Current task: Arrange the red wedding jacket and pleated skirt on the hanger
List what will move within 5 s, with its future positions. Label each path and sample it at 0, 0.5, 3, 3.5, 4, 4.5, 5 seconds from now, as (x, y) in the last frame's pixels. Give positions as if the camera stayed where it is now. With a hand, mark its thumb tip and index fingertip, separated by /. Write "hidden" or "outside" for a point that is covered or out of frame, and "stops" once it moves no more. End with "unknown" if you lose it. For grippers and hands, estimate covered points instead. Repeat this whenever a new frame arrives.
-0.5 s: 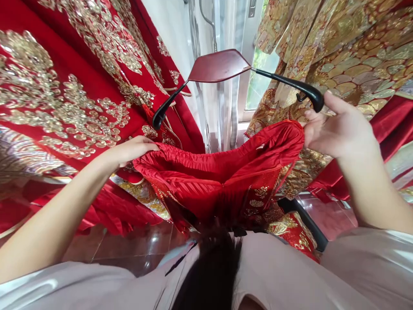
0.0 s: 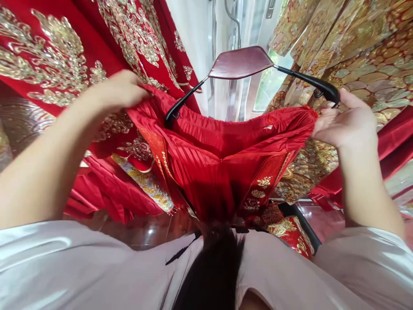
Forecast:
red pleated skirt: (221, 164) (230, 154) (225, 149) (221, 147) (224, 143) stops
maroon and black clothes hanger: (241, 63) (233, 66) stops
left hand: (147, 99)/(144, 104) (214, 124)/(213, 123) (185, 61)/(195, 84) (195, 71)/(182, 88) (194, 74)/(174, 91) (188, 77)/(173, 96) (191, 149)/(189, 151)
right hand: (335, 94)/(333, 112) (316, 102)/(317, 120) (266, 76)/(255, 75) (265, 75)/(266, 85) (273, 79)/(279, 92) (281, 83)/(284, 98) (250, 160)/(250, 158)

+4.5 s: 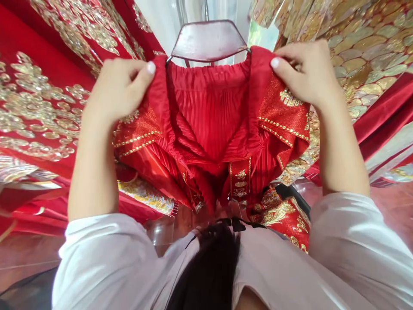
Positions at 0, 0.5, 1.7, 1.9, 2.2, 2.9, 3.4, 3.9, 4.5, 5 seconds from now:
red pleated skirt: (213, 138) (211, 137) (215, 134) stops
left hand: (156, 63)/(145, 90) (176, 152)/(175, 153) (220, 177)/(220, 179) (217, 172)/(215, 172) unknown
right hand: (270, 59)/(274, 78) (244, 152)/(244, 149) (219, 161)/(219, 168) (216, 165)/(216, 172) (214, 159)/(214, 167) (213, 156)/(215, 156) (211, 156)/(212, 162) (219, 172)/(217, 171) (214, 170)/(213, 173) (213, 173)/(214, 178)

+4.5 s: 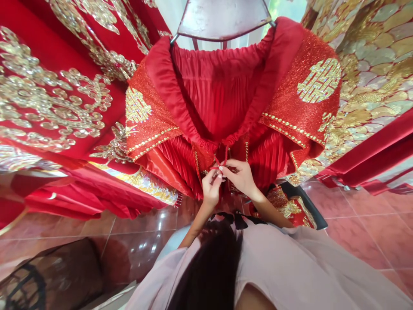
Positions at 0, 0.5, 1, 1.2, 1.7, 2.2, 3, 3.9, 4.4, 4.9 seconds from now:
red pleated skirt: (226, 125) (225, 127) (227, 124) (225, 126) (227, 125) (227, 131) (227, 131) (225, 135) stops
left hand: (219, 173)/(224, 174) (218, 158)/(208, 159) (200, 158)/(199, 166) (174, 159)/(179, 167) (155, 184)/(153, 172) (167, 140)/(172, 155) (215, 132)/(215, 133) (180, 110)/(177, 114) (237, 84)/(219, 98) (226, 105)/(221, 109)
right hand: (220, 168)/(218, 170) (218, 170)/(219, 176) (216, 173)/(215, 178) (219, 173)/(219, 178) (224, 171)/(225, 173) (255, 140)/(251, 137) (242, 122)/(237, 126) (263, 109)/(267, 105) (231, 77)/(222, 86) (226, 100)/(218, 96)

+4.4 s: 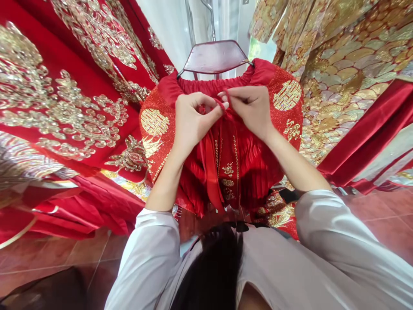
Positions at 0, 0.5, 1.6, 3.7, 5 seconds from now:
red pleated skirt: (223, 146) (225, 146) (224, 143) (230, 132) (230, 132)
red gold-embroidered wedding jacket: (279, 215) (279, 215) (279, 215) (288, 226) (209, 195)
left hand: (228, 102)/(215, 112) (221, 118)/(218, 121) (185, 110)/(192, 97) unknown
right hand: (224, 97)/(217, 104) (221, 114)/(215, 111) (252, 99)/(249, 95) (276, 192)/(275, 193) (210, 162)/(217, 160)

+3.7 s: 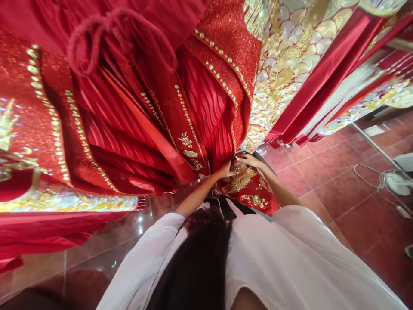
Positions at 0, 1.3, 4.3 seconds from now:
red gold-embroidered wedding jacket: (248, 185) (150, 191) hidden
right hand: (237, 160)/(237, 161) (129, 148)/(138, 143) outside

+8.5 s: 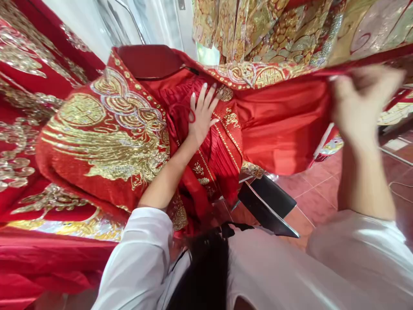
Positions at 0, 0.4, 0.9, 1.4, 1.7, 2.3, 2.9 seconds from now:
red gold-embroidered wedding jacket: (174, 125) (174, 129) (179, 141) (177, 134) (181, 133) (191, 129) (188, 129)
left hand: (226, 116)/(223, 92) (223, 139)/(224, 146) (130, 76)/(122, 92) (107, 119)/(114, 110) (122, 117)/(97, 100) (131, 125)/(112, 109) (136, 133)/(87, 112)
right hand: (312, 87)/(311, 106) (232, 186)/(243, 189) (192, 76)/(194, 78) (227, 93)/(225, 91) (230, 98)/(240, 80) (263, 110)/(277, 114) (274, 127)/(276, 124)

